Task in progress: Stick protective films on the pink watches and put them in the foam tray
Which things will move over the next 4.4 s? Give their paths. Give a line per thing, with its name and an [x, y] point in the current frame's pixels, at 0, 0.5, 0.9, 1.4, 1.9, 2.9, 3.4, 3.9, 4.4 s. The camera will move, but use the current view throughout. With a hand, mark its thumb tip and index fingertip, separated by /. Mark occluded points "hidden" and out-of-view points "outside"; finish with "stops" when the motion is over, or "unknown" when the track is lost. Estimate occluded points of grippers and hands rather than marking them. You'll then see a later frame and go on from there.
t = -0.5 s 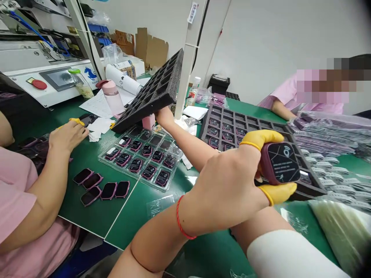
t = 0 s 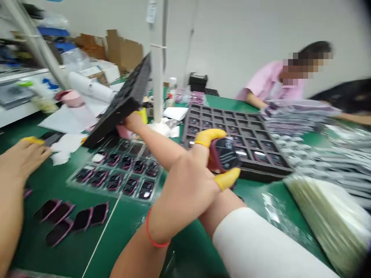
pink watch: [224, 154] [250, 175] [267, 189] [258, 185] [255, 183] [254, 184] [257, 176] [261, 178] [259, 181]
small white wipe: hidden hidden [310, 204] [277, 191] [267, 192] [265, 187] [277, 198] [295, 193] [275, 190]

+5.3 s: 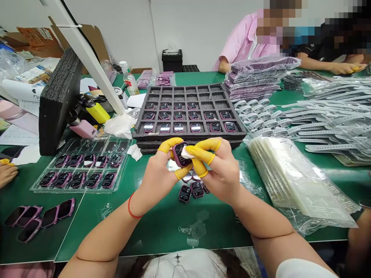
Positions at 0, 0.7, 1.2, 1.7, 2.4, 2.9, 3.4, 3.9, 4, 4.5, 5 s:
pink watch: [181, 154] [176, 147] [178, 149] [180, 151] [181, 153] [180, 153] [181, 152] [159, 131] [176, 114] [207, 96] [207, 105]
small white wipe: [186, 152] [174, 173] [184, 168] [197, 160] [202, 156] [207, 154] [213, 153] [218, 152] stops
left hand: [187, 167]/[182, 143] [183, 162]/[175, 137] [190, 165]/[178, 138] [188, 162]/[179, 139] [189, 163]/[181, 141] [189, 164]/[182, 142] [190, 163]/[182, 141] [179, 137]/[167, 120] [192, 115]/[185, 105] [216, 102]/[212, 95] [182, 163]/[181, 153]
right hand: [191, 159]/[183, 154] [183, 178]/[179, 174] [194, 171]/[187, 169] [203, 162]/[199, 166] [212, 155]/[208, 157] [187, 164]/[179, 159] [189, 164]/[187, 159] [270, 115]/[266, 105] [353, 100]/[361, 88] unknown

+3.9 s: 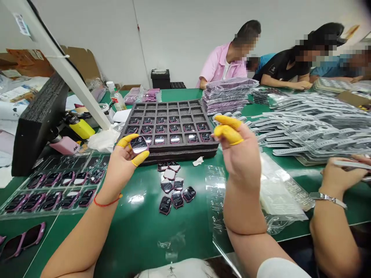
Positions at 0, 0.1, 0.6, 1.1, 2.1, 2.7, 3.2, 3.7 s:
pink watch: [139, 144] [157, 128] [185, 111] [187, 119] stops
pink watch: hidden hidden [166, 164] [165, 168] [163, 172] [157, 162] [154, 168] [155, 166]
left hand: [153, 150]/[144, 135] [168, 129]/[162, 121] [191, 117]/[188, 111] [164, 175]/[163, 164] [162, 179]/[162, 167] [159, 168]/[157, 156] [156, 171]/[156, 159] [157, 169]/[159, 160]
right hand: [216, 130]/[213, 122] [260, 120]/[262, 112] unknown

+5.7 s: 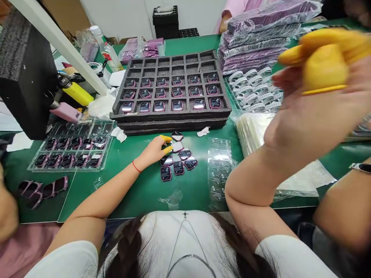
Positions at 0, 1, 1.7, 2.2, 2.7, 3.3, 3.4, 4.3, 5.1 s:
pink watch: [176, 146] [133, 131] [137, 140] [140, 141] [140, 140] [138, 140] [139, 140] [133, 130] [140, 120]
left hand: [172, 147]/[172, 142] [151, 132]/[154, 123] [156, 139]/[165, 134] [156, 140]/[165, 133] [159, 138]/[166, 134] [156, 139]/[162, 134] [157, 140]/[162, 134] [141, 122]/[156, 124] [147, 124]/[155, 116]

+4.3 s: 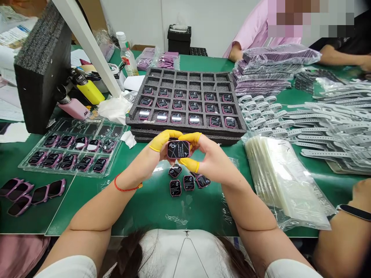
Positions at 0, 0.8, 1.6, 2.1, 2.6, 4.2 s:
pink watch: [178, 149] [182, 140] [167, 81] stops
pink watch: hidden hidden [220, 133] [200, 144] [196, 151] hidden
left hand: [174, 137]/[185, 139] [175, 138]/[182, 130] [174, 78]/[171, 75] [186, 154]/[191, 150] [189, 158]/[195, 144] unknown
right hand: [183, 161]/[179, 143] [181, 152]/[184, 134] [270, 125]/[256, 104] unknown

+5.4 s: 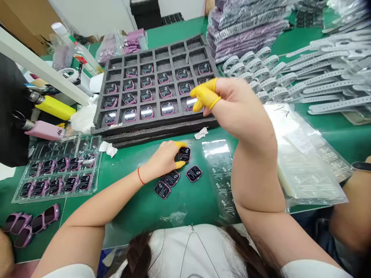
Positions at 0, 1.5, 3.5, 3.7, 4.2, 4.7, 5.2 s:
pink watch: [183, 154] [161, 144] [162, 65] stops
pink watch: [194, 174] [194, 174] [199, 164] [190, 99] [165, 62] [175, 62] [175, 62]
pink watch: [162, 169] [162, 169] [162, 169] [162, 169] [162, 169] [162, 171] [159, 161]
left hand: [183, 162]/[186, 149] [155, 155]/[154, 130] [199, 166]/[205, 152] [193, 111]/[195, 90] [170, 80]/[172, 63] [158, 178]/[166, 163] [159, 173]/[164, 153]
right hand: [196, 93]/[193, 109] [157, 141]/[145, 140] [244, 57]/[233, 62] [269, 48]/[258, 48] unknown

